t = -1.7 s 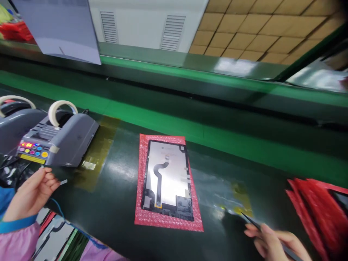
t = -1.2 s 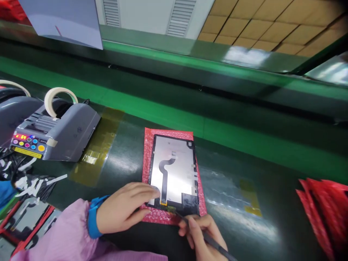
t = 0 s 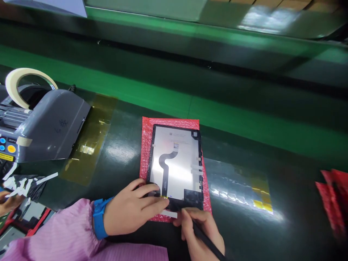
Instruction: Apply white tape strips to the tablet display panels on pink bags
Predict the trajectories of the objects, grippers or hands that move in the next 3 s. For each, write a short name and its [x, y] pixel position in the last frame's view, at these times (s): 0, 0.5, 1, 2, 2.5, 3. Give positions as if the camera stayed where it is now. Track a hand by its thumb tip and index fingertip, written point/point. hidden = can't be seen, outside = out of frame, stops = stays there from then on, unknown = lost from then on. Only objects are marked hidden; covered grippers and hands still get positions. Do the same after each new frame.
black tweezers: [200, 233] [234, 221] [183, 162] [244, 209] hidden outside
display panel on pink bag: [176, 167] [176, 167] [176, 167] [176, 67] [169, 66] [169, 66]
display panel on pink bag: outside outside outside outside outside [344, 186]
white tape strip: [169, 214] hidden hidden [249, 36] stops
left hand: [152, 207]/[169, 203] [165, 250]/[188, 237] [155, 187]/[162, 177] [186, 93]/[183, 73] outside outside/[327, 196]
right hand: [184, 212]/[186, 218] [191, 200]/[218, 216] [160, 162]/[179, 164] [233, 202]/[234, 202] outside outside

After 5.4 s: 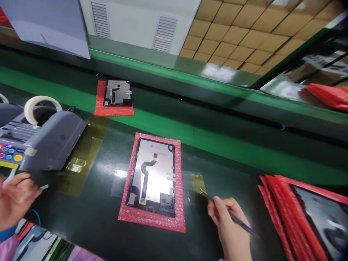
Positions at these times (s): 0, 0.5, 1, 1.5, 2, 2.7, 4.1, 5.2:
black tweezers: [231, 215] [206, 230] [169, 231] [166, 229] [181, 222] [159, 165] [160, 167] [193, 202]
white tape strip: hidden [7, 175] [134, 188] [144, 200] [156, 215] [142, 173] [142, 167] [140, 173]
yellow tape piece: [199, 190] [172, 202] [144, 202] [144, 202] [142, 216] stops
right hand: [212, 196]/[217, 209] [188, 208]/[190, 224] [156, 209]/[157, 223] [152, 207]/[154, 220] [157, 220]/[171, 226] [140, 165]/[155, 169] [147, 166]/[156, 168] [180, 194]/[186, 194]

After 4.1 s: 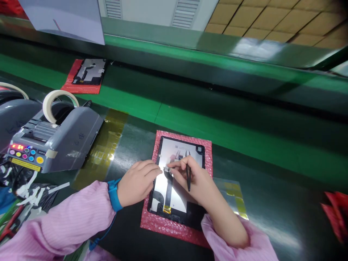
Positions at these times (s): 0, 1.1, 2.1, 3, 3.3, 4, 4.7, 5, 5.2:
black tweezers: [188, 173] [229, 216] [181, 175] [180, 188] [184, 208] [216, 245] [199, 219] [200, 206] [191, 186]
white tape strip: [166, 171] [163, 177] [163, 176] [162, 180] [165, 188] [172, 197] [168, 207] [164, 203] [160, 196]
left hand: [151, 179]/[163, 174] [164, 230]/[159, 235] [158, 200]/[163, 188] [151, 184]/[163, 175] [152, 184]/[163, 175] [178, 220]/[176, 211] [178, 222]/[173, 216] [173, 215]/[168, 197] [163, 205]/[157, 187]
right hand: [172, 170]/[183, 173] [211, 204]/[218, 205] [168, 167]/[175, 172] [170, 177]/[175, 186] [176, 194]/[178, 208] [187, 208]/[201, 226] [170, 205]/[192, 213] [170, 199]/[193, 200] [164, 193]/[185, 184]

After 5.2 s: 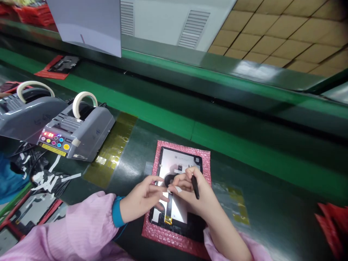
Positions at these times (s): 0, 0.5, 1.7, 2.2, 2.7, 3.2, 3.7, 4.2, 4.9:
black tweezers: [194, 182] [185, 176] [183, 176] [197, 160] [232, 211] [277, 236] outside hidden hidden
display panel on pink bag: [178, 194] [178, 194] [178, 194] [178, 194] [182, 196] [187, 166] [163, 98] [123, 91] [123, 91]
white tape strip: [166, 190] [168, 180] [165, 178] [304, 110] stops
left hand: [168, 198]/[162, 184] [151, 189]/[163, 187] [160, 193]/[165, 193] [154, 195]/[160, 198] [149, 199]/[159, 203] [186, 199]/[197, 187] [224, 117]/[221, 103] outside outside
right hand: [170, 187]/[189, 181] [164, 182]/[182, 175] [163, 179]/[180, 173] [187, 154]/[200, 157] [220, 200]/[226, 196] [260, 224]/[267, 216] outside outside unknown

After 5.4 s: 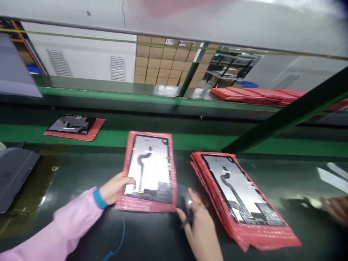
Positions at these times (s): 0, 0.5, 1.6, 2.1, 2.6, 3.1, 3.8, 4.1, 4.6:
black tweezers: [189, 216] [136, 195] [172, 195] [152, 201] [131, 208] [107, 215] [109, 215] [108, 214] [103, 222]
display panel on pink bag: [150, 170] [102, 189] [98, 187] stops
white tape strip: hidden outside outside outside [28, 214] [78, 200] [79, 199] hidden hidden
yellow tape piece: hidden hidden [147, 187] [127, 195] [103, 204] [76, 215] [79, 213] stops
left hand: [139, 185]/[141, 175] [82, 204]/[87, 186] outside/[6, 219] outside [25, 227]/[37, 232] [72, 218]/[82, 212] [71, 218]/[80, 214] [75, 222]/[87, 210] [82, 257]/outside
right hand: [183, 212]/[188, 218] [138, 189]/[138, 192] [158, 186]/[165, 196] unknown

